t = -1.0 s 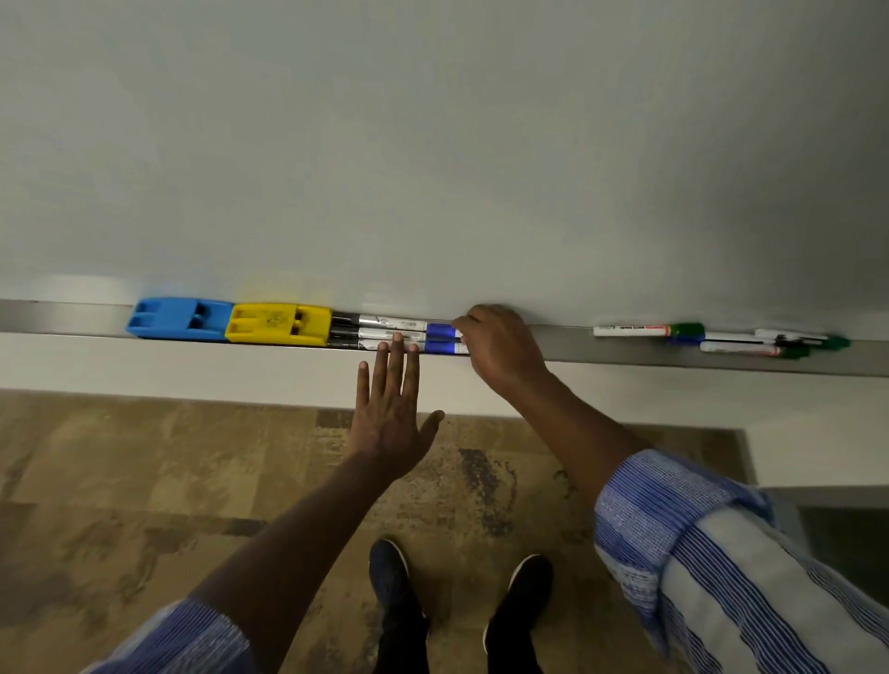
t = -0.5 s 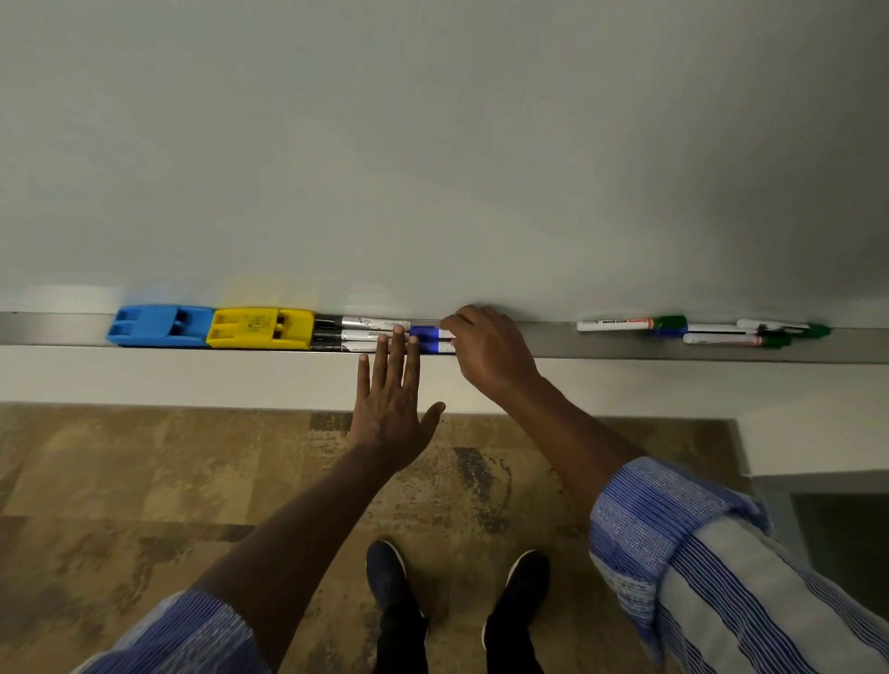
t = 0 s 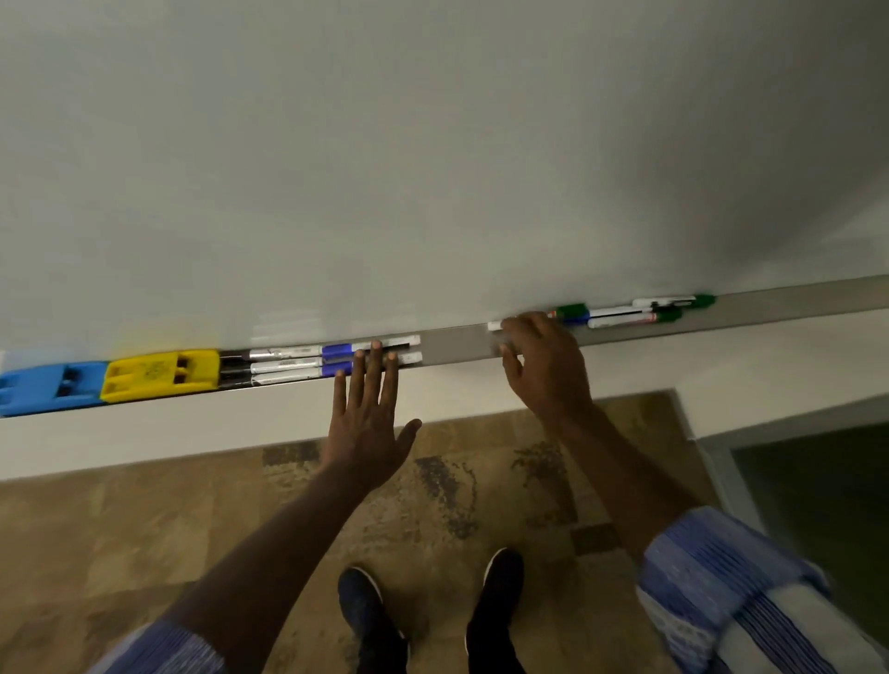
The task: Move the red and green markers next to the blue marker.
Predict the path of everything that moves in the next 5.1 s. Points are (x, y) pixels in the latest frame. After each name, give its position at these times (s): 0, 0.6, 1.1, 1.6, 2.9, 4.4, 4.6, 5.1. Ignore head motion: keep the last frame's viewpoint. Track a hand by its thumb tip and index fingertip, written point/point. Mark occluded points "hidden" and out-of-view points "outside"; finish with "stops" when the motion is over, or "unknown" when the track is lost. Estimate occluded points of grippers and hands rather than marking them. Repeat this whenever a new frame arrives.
blue-capped marker: (607, 313) (607, 313) (603, 314) (600, 322) (381, 339) (370, 339) stops
green-capped marker with red label: (553, 315) (553, 315) (553, 315) (553, 315) (553, 315) (553, 315) (538, 345) (557, 310)
left hand: (419, 417)/(387, 357) (465, 417)/(441, 353) (472, 414)/(445, 353) (473, 413)/(446, 352) (394, 408)/(366, 356) (463, 402)/(437, 344) (489, 401)/(463, 343) (504, 378)/(482, 330)
right hand: (510, 345)/(511, 326) (620, 342)/(623, 328) (619, 328)/(611, 316) (617, 335)/(610, 318) (401, 353)/(391, 338) (508, 356)/(513, 330) (533, 360)/(522, 338) (556, 303)/(566, 289)

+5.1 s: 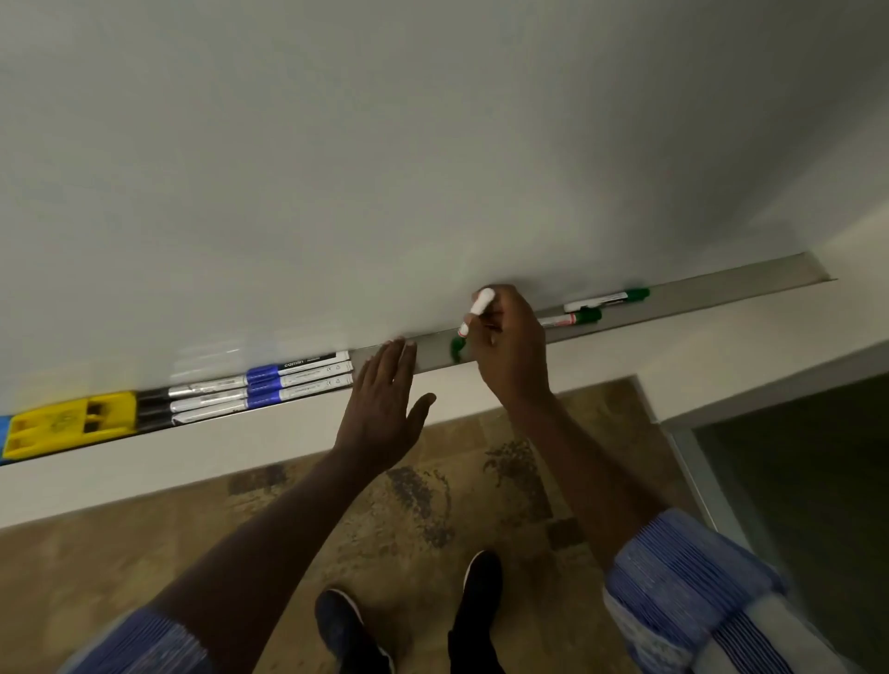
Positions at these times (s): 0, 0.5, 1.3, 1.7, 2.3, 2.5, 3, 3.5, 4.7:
green-capped marker with red label: (472, 321) (444, 343) (403, 346) stops
green-capped marker with red label: (564, 320) (564, 320) (551, 322) (498, 304) (433, 351) (420, 352) stops
green-capped marker with black label: (607, 300) (607, 300) (607, 300) (607, 300) (607, 300) (607, 300) (607, 300) (606, 300) (453, 328)
left hand: (431, 394)/(408, 346) (401, 367)/(400, 361) (364, 364)/(359, 362) (376, 364)/(363, 366) (396, 369)/(388, 364) (380, 368)/(373, 367) (369, 373)/(372, 365) (402, 374)/(388, 355) (404, 371)/(391, 346)
right hand: (472, 314)/(482, 298) (464, 337)/(481, 323) (532, 341)/(525, 328) (499, 307)/(500, 298) (468, 342)/(475, 335) (464, 344)/(458, 341) (455, 351)/(450, 346) (566, 321)/(568, 302) (485, 311)/(495, 300)

